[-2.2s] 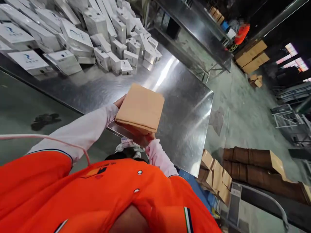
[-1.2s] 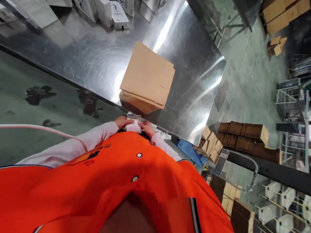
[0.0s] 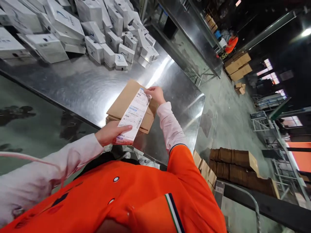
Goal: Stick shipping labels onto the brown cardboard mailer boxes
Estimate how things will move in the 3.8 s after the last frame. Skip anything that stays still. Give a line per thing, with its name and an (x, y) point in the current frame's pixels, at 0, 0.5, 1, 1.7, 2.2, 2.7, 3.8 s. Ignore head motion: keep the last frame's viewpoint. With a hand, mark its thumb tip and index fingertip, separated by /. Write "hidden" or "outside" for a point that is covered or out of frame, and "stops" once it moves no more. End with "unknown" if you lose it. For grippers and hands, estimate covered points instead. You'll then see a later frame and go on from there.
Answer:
strip of white shipping labels: (134, 117) (131, 119) (126, 101) (138, 124) (134, 132) (133, 120) (124, 98)
flat brown cardboard mailer: (127, 102) (127, 102) (142, 113) (169, 130) (169, 130) (169, 130) hidden
flat brown cardboard mailer: hidden hidden hidden (135, 105) (135, 105) (135, 105) (174, 130)
left hand: (135, 130)/(133, 129) (128, 138)/(125, 139) (121, 97)/(119, 100) (132, 136)/(127, 129) (139, 125)/(131, 129) (133, 136)/(129, 133) (125, 111)/(124, 104)
right hand: (143, 90)/(146, 93) (143, 88)/(149, 84) (137, 116)/(143, 109) (139, 130)/(142, 124) (139, 119)/(139, 120) (149, 94)/(154, 94) (176, 135)/(181, 132)

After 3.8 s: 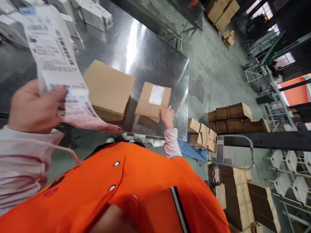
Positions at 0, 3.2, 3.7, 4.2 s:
stack of flat brown cardboard mailers: (109, 92) (109, 92) (109, 92) (99, 97)
strip of white shipping labels: (58, 74) (61, 80) (107, 116) (106, 118)
flat brown cardboard mailer: (109, 87) hidden (153, 106) (153, 106)
flat brown cardboard mailer: hidden (85, 77) (85, 77) (91, 86)
left hand: (70, 91)/(71, 86) (78, 100)/(79, 88) (109, 112)/(105, 114) (109, 114)/(103, 118)

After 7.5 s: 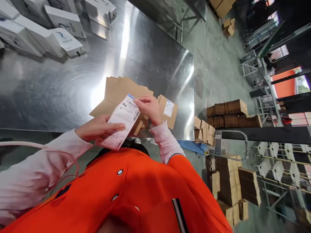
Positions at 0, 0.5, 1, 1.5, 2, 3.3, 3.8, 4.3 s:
strip of white shipping labels: (121, 122) (115, 127) (107, 106) (102, 107) (126, 122) (137, 134) (119, 108) (100, 101)
flat brown cardboard mailer: (127, 97) (127, 97) (134, 107) (143, 110) (183, 121) (175, 119) (175, 119) hidden
flat brown cardboard mailer: hidden hidden hidden hidden (146, 107) (146, 107) (139, 109) (171, 117)
right hand: (134, 99)/(134, 101) (141, 89)/(145, 85) (141, 115)/(145, 113) (139, 115)/(145, 106) (164, 118)/(167, 110) (115, 85)/(114, 74) (142, 117)/(145, 109) (160, 125)/(164, 116)

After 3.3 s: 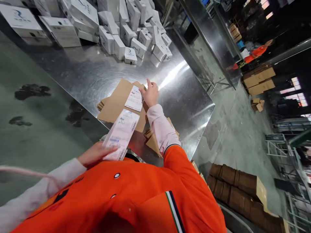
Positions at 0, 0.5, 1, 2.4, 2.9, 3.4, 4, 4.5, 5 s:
strip of white shipping labels: (121, 135) (124, 103) (112, 85) hidden (128, 102) (129, 116) (119, 126) (124, 118) (112, 99)
flat brown cardboard mailer: (124, 106) (138, 111) (163, 138) (164, 137) (164, 137) hidden hidden hidden hidden
flat brown cardboard mailer: hidden hidden (137, 108) (137, 108) (138, 114) (165, 137) stops
flat brown cardboard mailer: hidden hidden hidden hidden hidden (125, 100) (125, 100) (125, 100) (134, 106)
left hand: (121, 151)/(118, 149) (120, 101)/(116, 103) (106, 117)/(109, 110) unknown
right hand: (137, 89)/(142, 82) (138, 124)/(146, 120) (149, 141)/(159, 137) (150, 101)/(160, 99) (142, 123)/(150, 123) (131, 130)/(144, 121) (125, 117)/(124, 117) (149, 95)/(150, 96) (124, 116)/(126, 106)

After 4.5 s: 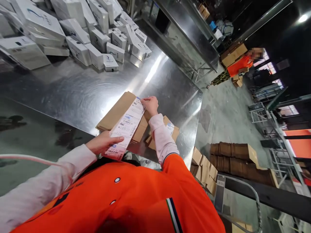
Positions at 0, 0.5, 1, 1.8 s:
strip of white shipping labels: (125, 129) (109, 115) (117, 101) (127, 139)
flat brown cardboard mailer: (122, 114) (135, 117) (163, 123) (168, 140)
left hand: (127, 142)/(127, 138) (110, 114)/(107, 121) (117, 114)/(117, 111) (128, 130)/(119, 137)
right hand: (141, 100)/(143, 100) (124, 127)/(123, 117) (170, 132)/(173, 126) (131, 129)/(130, 129)

